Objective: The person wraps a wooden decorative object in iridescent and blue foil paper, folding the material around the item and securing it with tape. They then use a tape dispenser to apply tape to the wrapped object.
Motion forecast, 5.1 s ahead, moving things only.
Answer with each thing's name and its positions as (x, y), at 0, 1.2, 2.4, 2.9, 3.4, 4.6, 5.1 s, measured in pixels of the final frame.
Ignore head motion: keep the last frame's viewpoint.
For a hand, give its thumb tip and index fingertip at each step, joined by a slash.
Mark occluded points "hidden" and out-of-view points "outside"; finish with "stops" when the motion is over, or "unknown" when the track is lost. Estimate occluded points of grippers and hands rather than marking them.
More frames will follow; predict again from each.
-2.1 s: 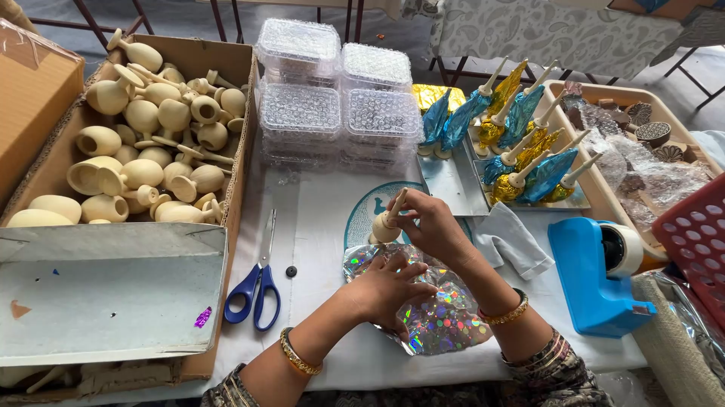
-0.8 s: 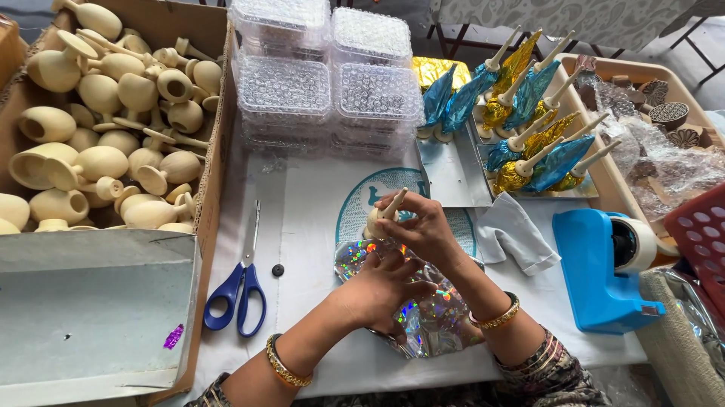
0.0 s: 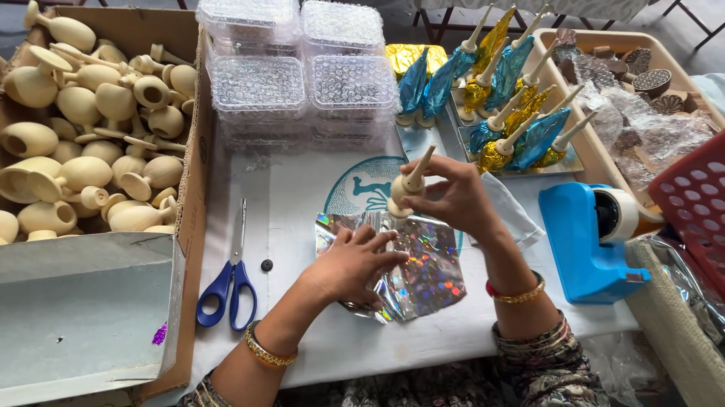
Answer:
wooden ornament with pointed tip: (407, 188) (409, 252) (415, 257) hidden hidden hidden hidden
blue and iridescent silver foil sheet: (406, 266) (390, 270) (409, 247) (410, 239) (409, 237) (403, 243) (400, 247)
left hand: (374, 312)/(407, 257) (363, 317)/(399, 255) (396, 248)/(399, 241) (399, 237)/(378, 239) (421, 286)/(432, 266) (418, 287)/(431, 256) (418, 296)/(430, 259)
right hand: (403, 201)/(403, 170) (400, 264)/(411, 247) (407, 272)/(406, 244) (419, 258)/(409, 254) (423, 250)/(411, 246) (440, 284)/(453, 228) (445, 240)/(440, 216)

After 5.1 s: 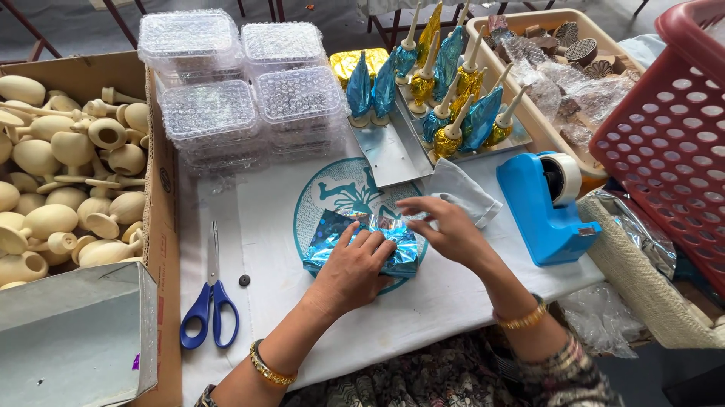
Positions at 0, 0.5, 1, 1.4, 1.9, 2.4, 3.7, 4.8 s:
blue and iridescent silver foil sheet: (365, 239) (362, 236) (357, 227) (358, 221) (352, 215) (349, 218) (345, 225) (342, 222)
left hand: (390, 283)/(394, 245) (388, 282)/(395, 239) (385, 275)/(395, 249) (384, 269)/(388, 239) (376, 258)/(379, 229) (368, 261)/(361, 212) (283, 232)/(276, 196) (298, 227)/(302, 193)
right hand: (407, 225)/(399, 204) (375, 222)/(377, 215) (381, 208)/(384, 198) (383, 203)/(387, 196) (384, 198)/(389, 186) (373, 254)/(368, 233) (375, 251)/(370, 235) (375, 247)/(368, 232)

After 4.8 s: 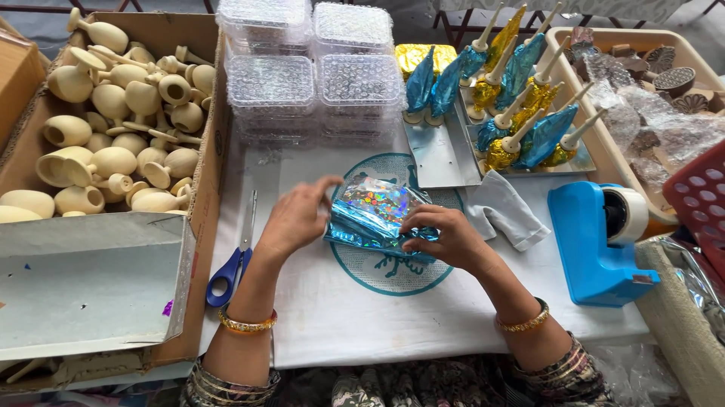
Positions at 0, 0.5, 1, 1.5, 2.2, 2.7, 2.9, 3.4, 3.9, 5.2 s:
blue and iridescent silver foil sheet: (376, 218) (375, 220) (379, 220) (378, 216) (377, 216) (375, 218) (376, 218) (377, 220) (375, 223) (363, 226)
left hand: (332, 215)/(343, 183) (408, 252)/(422, 239) (403, 250)/(413, 237) (337, 240)/(313, 227) (339, 231)/(327, 230) (335, 231)/(330, 226) (335, 231)/(328, 228) (337, 213)/(336, 218) (343, 193)/(343, 214) (344, 205)/(342, 212)
right hand: (404, 250)/(400, 233) (411, 241)/(407, 220) (420, 230)/(418, 222) (406, 243)/(404, 237) (404, 243)/(402, 238) (405, 244)/(403, 237) (405, 243)/(403, 236) (401, 252)/(404, 241) (397, 264)/(404, 244) (392, 264)/(388, 237)

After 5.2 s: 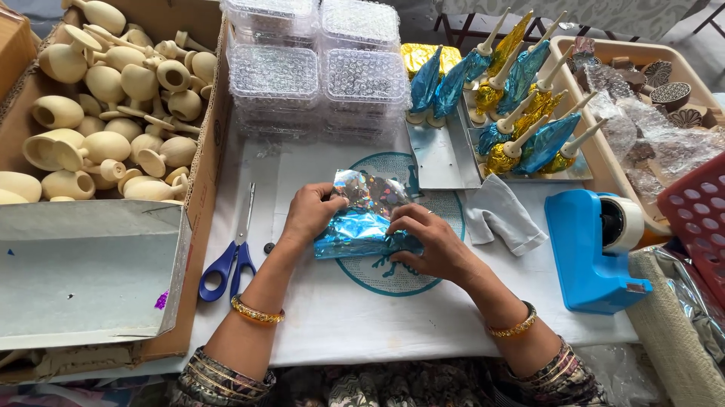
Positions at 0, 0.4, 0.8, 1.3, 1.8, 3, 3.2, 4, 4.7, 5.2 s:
left hand: (345, 200)/(343, 207) (337, 204)/(337, 205) (326, 204)/(322, 197) (398, 256)/(398, 236) (394, 247)/(397, 238) (397, 249)/(398, 230) (398, 250)/(397, 229) (399, 248)/(391, 229) (398, 239)/(392, 227) (395, 229)/(389, 222)
right hand: (392, 262)/(389, 234) (393, 259)/(391, 234) (392, 258)/(388, 230) (394, 256)/(396, 221) (403, 193)/(390, 177) (404, 213)/(402, 208) (406, 217)/(400, 211) (402, 231)/(402, 230) (405, 232)/(405, 229) (395, 241)/(398, 222)

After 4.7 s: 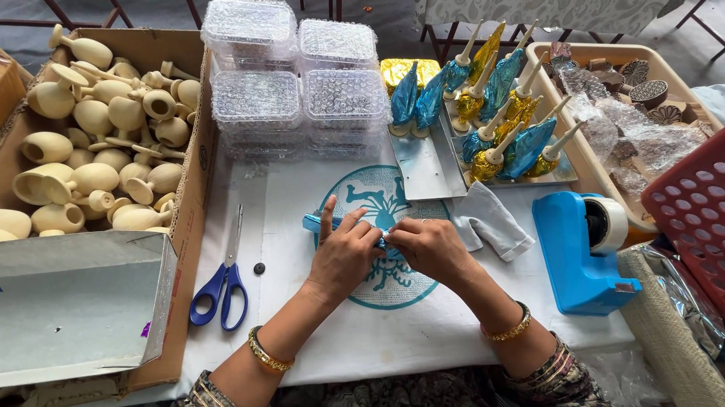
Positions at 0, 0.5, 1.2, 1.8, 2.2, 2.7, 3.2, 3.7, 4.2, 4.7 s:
piece of clear tape: hidden hidden hidden hidden hidden hidden hidden hidden (615, 271) (621, 298)
left hand: (384, 251)/(378, 239) (380, 241)/(374, 234) (384, 243)/(384, 224) (378, 251)/(381, 228) (377, 252)/(378, 231) (370, 253)/(374, 231) stops
right hand: (390, 243)/(390, 240) (381, 253)/(383, 234) (385, 244)/(383, 231) (386, 242)/(384, 228) (385, 243)/(383, 230) (394, 240)/(394, 232) (647, 281)/(649, 272) (613, 267)/(614, 268) (624, 281)/(627, 283) (622, 297)/(646, 292)

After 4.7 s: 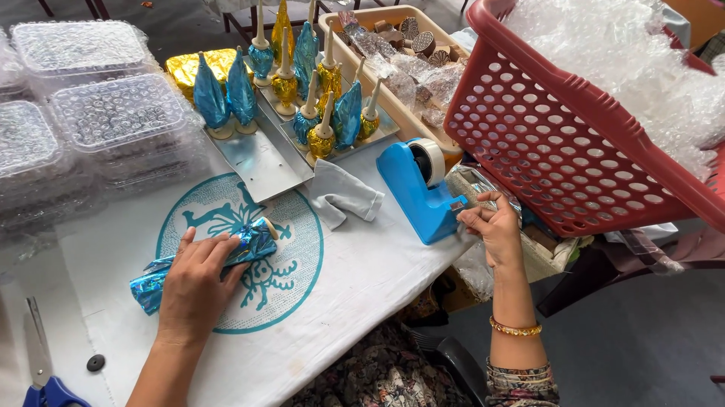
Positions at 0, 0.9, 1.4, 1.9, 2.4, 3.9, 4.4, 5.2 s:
blue and iridescent silver foil sheet: (206, 262) (222, 252) (214, 264) (214, 260) (215, 259) (220, 254) (219, 260) (230, 251)
piece of clear tape: (464, 210) (318, 250) hidden hidden hidden hidden hidden hidden
left hand: (245, 267)/(238, 238) (253, 259)/(247, 236) (253, 262)/(244, 243) (253, 260)/(245, 241) (253, 260)/(246, 243) (252, 258)/(252, 234) (253, 257)/(244, 242) (202, 248)/(201, 250)
right hand: (465, 209)/(477, 199) (324, 254)/(316, 237) (252, 242)/(254, 242) (248, 238)/(251, 234) (249, 241)/(235, 219) (259, 224)/(255, 223) (259, 255)/(254, 242) (258, 259)/(246, 232)

